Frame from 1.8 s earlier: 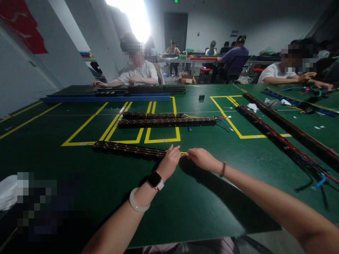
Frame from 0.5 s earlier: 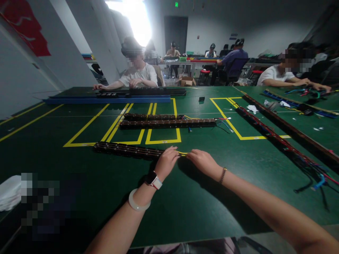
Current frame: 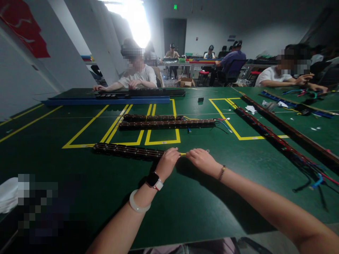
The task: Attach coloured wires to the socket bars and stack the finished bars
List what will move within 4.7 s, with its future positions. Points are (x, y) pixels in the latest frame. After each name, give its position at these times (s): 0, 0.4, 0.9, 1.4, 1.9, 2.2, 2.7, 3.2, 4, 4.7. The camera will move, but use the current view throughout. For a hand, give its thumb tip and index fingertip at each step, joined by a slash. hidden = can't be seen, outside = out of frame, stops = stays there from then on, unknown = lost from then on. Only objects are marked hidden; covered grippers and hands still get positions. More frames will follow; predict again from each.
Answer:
right hand: (190, 158)/(187, 157) (185, 156)/(186, 161) (188, 157)/(190, 158) (188, 158)/(188, 159) (187, 158)/(187, 159) (186, 158)/(187, 160) (186, 157)/(187, 160) (184, 157)/(184, 162) (184, 159)/(187, 165) (183, 161)/(187, 164)

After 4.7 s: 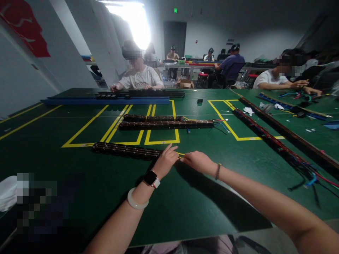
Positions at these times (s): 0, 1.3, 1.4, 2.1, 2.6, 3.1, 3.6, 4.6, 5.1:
left hand: (178, 158)/(180, 158) (174, 160)/(175, 152) (174, 160)/(175, 153) (177, 159)/(173, 154) (188, 162)/(190, 170) (183, 156)/(189, 157) (182, 156)/(186, 156) (179, 157)/(183, 161) (182, 162)/(181, 165)
right hand: (183, 160)/(186, 163) (177, 161)/(175, 157) (177, 159)/(175, 157) (186, 159)/(185, 157) (184, 158)/(183, 153) (185, 157)/(184, 157) (184, 159)/(184, 161) (177, 143)/(176, 144) (188, 154)/(183, 149)

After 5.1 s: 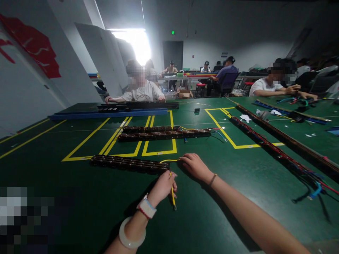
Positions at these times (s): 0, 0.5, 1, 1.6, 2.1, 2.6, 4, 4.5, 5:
short black socket bar with yellow wires: (131, 164) (131, 165) (131, 163) (130, 163) (131, 163) (142, 153) (149, 142) stops
left hand: (178, 174)/(177, 177) (174, 178)/(172, 184) (172, 173)/(171, 176) (175, 172)/(171, 180) (169, 168)/(169, 175) (169, 169)/(167, 178) (170, 169)/(171, 177) stops
right hand: (184, 165)/(180, 160) (184, 165)/(180, 161) (185, 165)/(180, 161) (185, 162)/(182, 159) (168, 169)/(168, 157) (171, 153)/(174, 147) unknown

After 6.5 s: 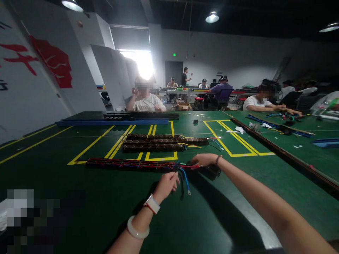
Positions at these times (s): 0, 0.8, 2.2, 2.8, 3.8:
long black socket bar with red and blue wires: (135, 166) (140, 161) (134, 164) (146, 160) (141, 162)
left hand: (179, 173)/(178, 182) (192, 170)/(195, 170) (189, 171)/(191, 174) stops
right hand: (192, 169)/(194, 168) (190, 177)/(191, 172) (192, 174)/(185, 169) (194, 172)/(189, 171) (173, 160)/(174, 156)

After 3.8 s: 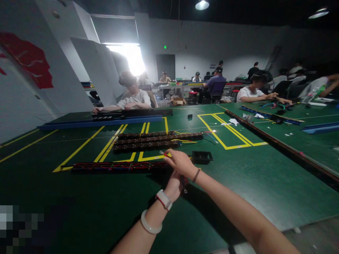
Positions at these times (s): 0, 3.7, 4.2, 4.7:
left hand: (182, 167)/(184, 169) (183, 167)/(184, 159) (182, 166)/(184, 161) (182, 164)/(186, 158)

